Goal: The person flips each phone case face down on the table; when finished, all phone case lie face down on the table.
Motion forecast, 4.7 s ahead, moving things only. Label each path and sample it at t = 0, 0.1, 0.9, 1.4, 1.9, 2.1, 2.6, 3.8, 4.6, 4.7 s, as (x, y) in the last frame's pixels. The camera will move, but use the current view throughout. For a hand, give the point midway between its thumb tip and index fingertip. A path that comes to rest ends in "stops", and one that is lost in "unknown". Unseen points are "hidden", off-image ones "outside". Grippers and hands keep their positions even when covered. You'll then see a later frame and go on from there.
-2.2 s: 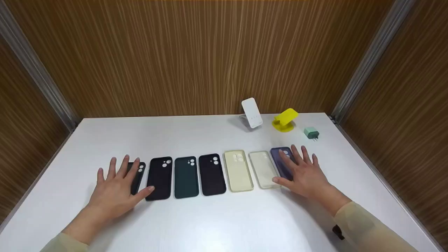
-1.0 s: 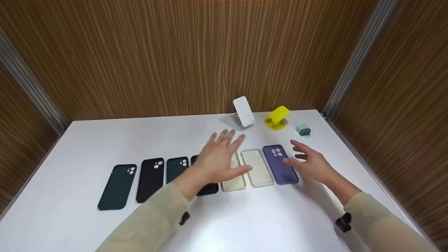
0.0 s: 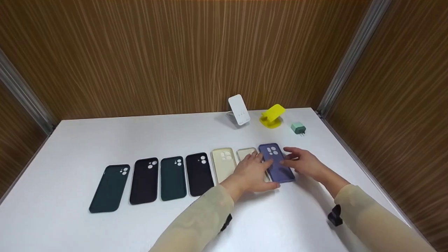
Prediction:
purple phone case: (277, 163) (277, 163) (277, 162) (277, 160) (277, 160) (276, 159) (275, 157) (271, 158) (275, 154) (276, 154)
left hand: (279, 169) (279, 170) (276, 173) (276, 173) (283, 160) (286, 161) (286, 160) (280, 156) (276, 154) (276, 154)

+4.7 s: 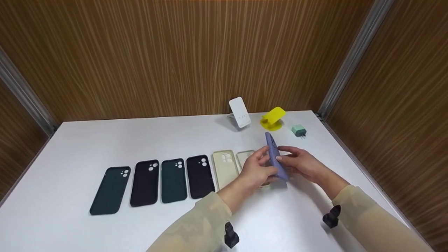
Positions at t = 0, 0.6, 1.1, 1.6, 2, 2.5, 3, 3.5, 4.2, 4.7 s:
left hand: (277, 157) (277, 156) (276, 158) (274, 160) (274, 163) (272, 163) (273, 163) (271, 157) (250, 169) (251, 175)
right hand: (281, 151) (287, 151) (288, 152) (288, 153) (286, 155) (285, 157) (286, 159) (287, 157) (269, 159) (266, 163)

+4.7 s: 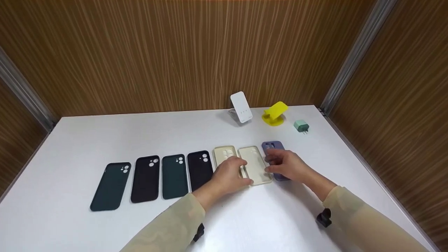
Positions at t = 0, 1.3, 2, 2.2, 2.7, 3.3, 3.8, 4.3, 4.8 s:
left hand: (253, 171) (254, 174) (261, 166) (267, 164) (265, 162) (264, 157) (262, 155) (261, 156) (257, 155)
right hand: (268, 158) (268, 157) (269, 154) (269, 152) (268, 152) (264, 151) (261, 151) stops

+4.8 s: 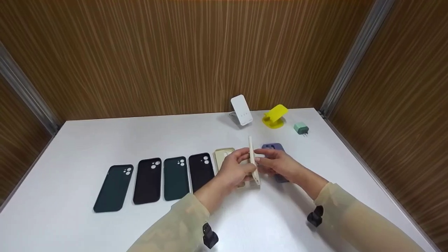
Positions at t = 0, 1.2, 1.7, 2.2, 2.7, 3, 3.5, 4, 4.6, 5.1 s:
left hand: (258, 157) (253, 153) (254, 157) (254, 158) (253, 159) (252, 160) (251, 160) (252, 159) (236, 154) (225, 162)
right hand: (259, 153) (267, 150) (269, 151) (268, 152) (267, 154) (267, 155) (267, 156) (266, 156) (263, 153) (247, 157)

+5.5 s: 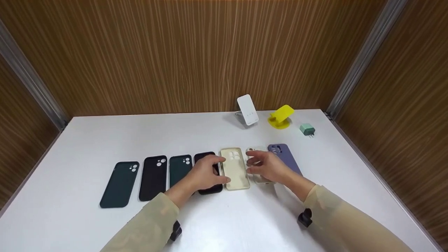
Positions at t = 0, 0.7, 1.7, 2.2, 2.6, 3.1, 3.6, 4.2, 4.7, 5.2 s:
left hand: (231, 168) (232, 171) (232, 172) (232, 172) (237, 167) (244, 169) (242, 164) (241, 161) stops
right hand: (250, 160) (248, 162) (249, 157) (248, 158) (249, 157) (248, 155) (242, 154) (240, 155) stops

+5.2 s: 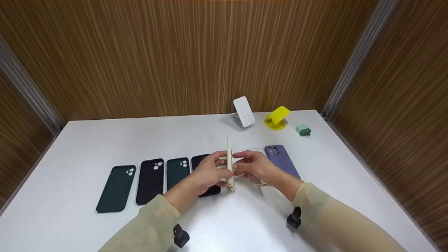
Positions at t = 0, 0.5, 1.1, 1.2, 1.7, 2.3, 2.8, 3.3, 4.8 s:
left hand: (236, 161) (235, 157) (232, 153) (231, 154) (229, 158) (229, 161) stops
right hand: (236, 160) (240, 153) (246, 152) (246, 152) (247, 153) (247, 156) stops

